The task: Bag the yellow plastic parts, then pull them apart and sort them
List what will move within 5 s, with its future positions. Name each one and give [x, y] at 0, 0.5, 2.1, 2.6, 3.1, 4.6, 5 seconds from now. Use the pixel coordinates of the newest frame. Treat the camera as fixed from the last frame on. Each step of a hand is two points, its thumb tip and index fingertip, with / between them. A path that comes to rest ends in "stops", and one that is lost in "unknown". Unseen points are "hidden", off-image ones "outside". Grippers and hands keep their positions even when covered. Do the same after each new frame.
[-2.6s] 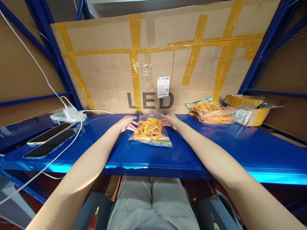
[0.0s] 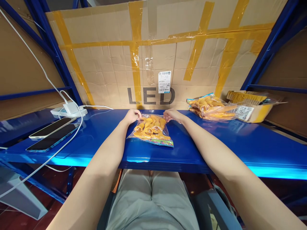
clear plastic bag with colorful header: [152, 129] [152, 130] hidden [218, 99] [214, 100] stops
left hand: [138, 117]/[141, 118] [142, 112]/[146, 115] [139, 111]/[141, 106] [139, 112]/[141, 106] [139, 112]/[142, 106] [103, 118]/[91, 108] [96, 116]/[81, 107]

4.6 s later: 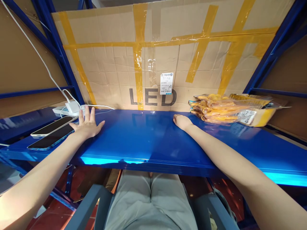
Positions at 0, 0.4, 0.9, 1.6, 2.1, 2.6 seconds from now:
left hand: [104, 118]/[93, 107] [98, 116]/[83, 106] [125, 113]/[122, 100] [148, 120]/[148, 118] stops
right hand: [174, 118]/[174, 120] [175, 118]/[174, 120] [175, 118]/[174, 120] [175, 120]/[173, 119] [185, 110]/[181, 110] [206, 109]/[196, 107]

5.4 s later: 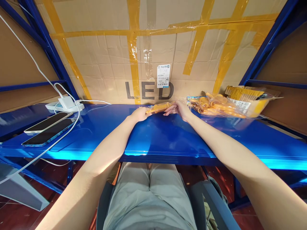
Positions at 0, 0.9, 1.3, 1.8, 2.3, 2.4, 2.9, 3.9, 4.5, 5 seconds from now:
clear plastic bag with colorful header: [159, 108] [161, 112] [157, 111] [157, 107] [156, 107] [157, 107] [158, 100] [159, 100] [159, 106] [157, 106]
left hand: [152, 114]/[154, 110] [158, 112]/[159, 113] [151, 114]/[150, 109] [146, 107]/[148, 107] unknown

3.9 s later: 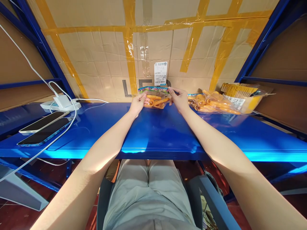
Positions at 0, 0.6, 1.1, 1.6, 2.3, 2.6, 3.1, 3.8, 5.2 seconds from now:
clear plastic bag with colorful header: [156, 98] [156, 103] [155, 103] [160, 95] [142, 71] [152, 85] [156, 96] [154, 103] [152, 113]
left hand: [148, 92]/[149, 92] [150, 100]/[151, 105] [150, 101]/[150, 104] [150, 99]/[153, 89] [151, 101]/[151, 81] [149, 97]/[154, 86] [149, 93]/[148, 87] [143, 98]/[144, 99] [138, 100]/[140, 102]
right hand: [167, 86]/[164, 89] [167, 100]/[167, 101] [164, 102]/[163, 105] [173, 84]/[170, 91] [165, 98]/[160, 103] [170, 94]/[162, 100] [167, 93]/[164, 96] [161, 98]/[163, 101] [158, 111]/[159, 113]

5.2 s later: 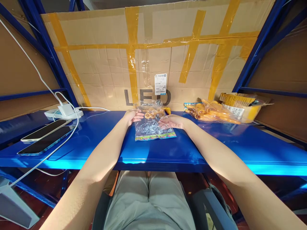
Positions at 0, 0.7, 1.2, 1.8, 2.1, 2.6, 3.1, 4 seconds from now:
clear plastic bag with colorful header: [153, 121] [155, 121] [154, 118] [155, 117] [155, 118] [158, 114] [162, 111] [168, 101]
left hand: [139, 109]/[141, 111] [140, 103]/[141, 109] [140, 101]/[141, 108] [142, 100]/[145, 109] [140, 101]/[143, 105] [148, 105]/[145, 113] [150, 110]/[143, 116] [156, 121]/[174, 115]
right hand: [158, 120]/[159, 122] [163, 108]/[162, 110] [162, 109]/[165, 110] [165, 107]/[166, 107] [164, 105]/[164, 106] [171, 100]/[170, 103] [177, 98]/[175, 100] [188, 96]/[184, 97]

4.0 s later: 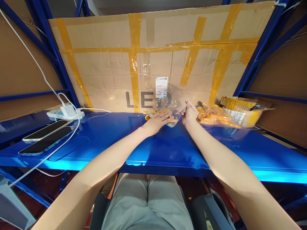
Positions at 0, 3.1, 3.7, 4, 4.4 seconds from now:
clear plastic bag with colorful header: [169, 104] [94, 113] stops
clear bag of yellow parts: [213, 116] [213, 116] [210, 115] [208, 115] [180, 104]
left hand: [157, 123]/[174, 118] [152, 121]/[155, 115] [148, 121]/[151, 116] [148, 122]/[152, 116] [150, 120]/[151, 111]
right hand: [189, 99]/[185, 100] [203, 109]/[193, 111] unknown

